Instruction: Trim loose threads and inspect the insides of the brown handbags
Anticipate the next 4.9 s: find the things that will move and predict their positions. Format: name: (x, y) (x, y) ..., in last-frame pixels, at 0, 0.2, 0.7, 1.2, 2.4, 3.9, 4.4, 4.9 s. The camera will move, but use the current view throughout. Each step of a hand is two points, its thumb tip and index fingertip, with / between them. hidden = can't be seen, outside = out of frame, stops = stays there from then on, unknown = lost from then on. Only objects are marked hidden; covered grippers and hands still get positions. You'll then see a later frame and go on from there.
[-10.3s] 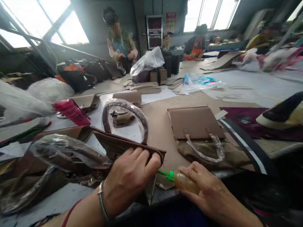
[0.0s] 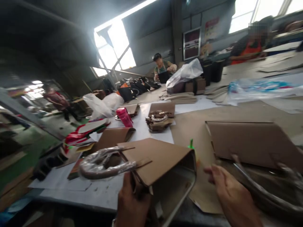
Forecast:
brown handbag with plastic-wrapped handles: (152, 167) (155, 168) (148, 169) (149, 169) (149, 175) stops
glue bottle with green nozzle: (194, 155) (194, 155) (191, 156) (220, 208) (200, 200) (198, 214) (198, 213) (197, 212)
left hand: (145, 185)/(133, 167) (145, 186)/(134, 170) (145, 192)/(140, 178) (149, 193)/(147, 186) (148, 207)/(143, 198) (148, 195)/(146, 198) (149, 192)/(149, 196) (148, 202)/(145, 192)
right hand: (213, 170)/(205, 164) (196, 159)/(206, 148) (186, 163)/(191, 150) outside/(215, 192) (209, 210)/(202, 202) outside/(199, 213) unknown

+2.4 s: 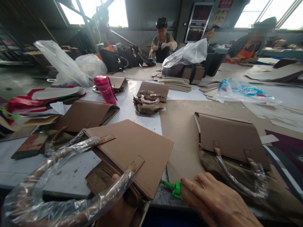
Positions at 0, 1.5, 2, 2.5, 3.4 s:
glue bottle with green nozzle: (188, 194) (185, 210) (185, 208) stops
left hand: (125, 191)/(120, 182) (128, 184)/(125, 186) (130, 183)/(129, 185) (126, 189)/(124, 178) (130, 185)/(123, 189)
right hand: (189, 198)/(183, 189) (183, 217)/(179, 200) unknown

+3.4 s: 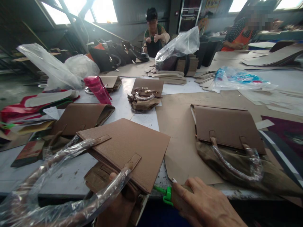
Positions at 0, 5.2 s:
brown handbag with plastic-wrapped handles: (125, 156) (137, 152)
glue bottle with green nozzle: (179, 197) (177, 127)
left hand: (128, 181)/(122, 185) (160, 155)/(159, 142)

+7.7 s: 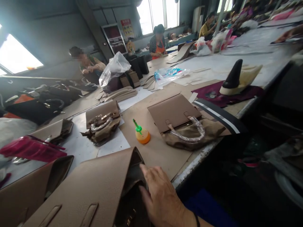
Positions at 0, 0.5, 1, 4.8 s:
brown handbag with plastic-wrapped handles: (97, 192) (99, 194) (98, 198) (95, 200)
right hand: (141, 191)/(136, 172) (131, 199)/(130, 200) (114, 197)/(109, 206) outside

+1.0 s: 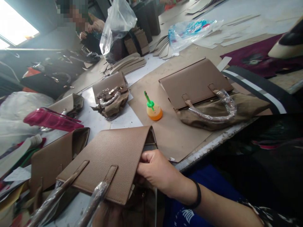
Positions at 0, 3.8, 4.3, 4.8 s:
right hand: (129, 169)/(125, 175) (134, 214)/(130, 194) unknown

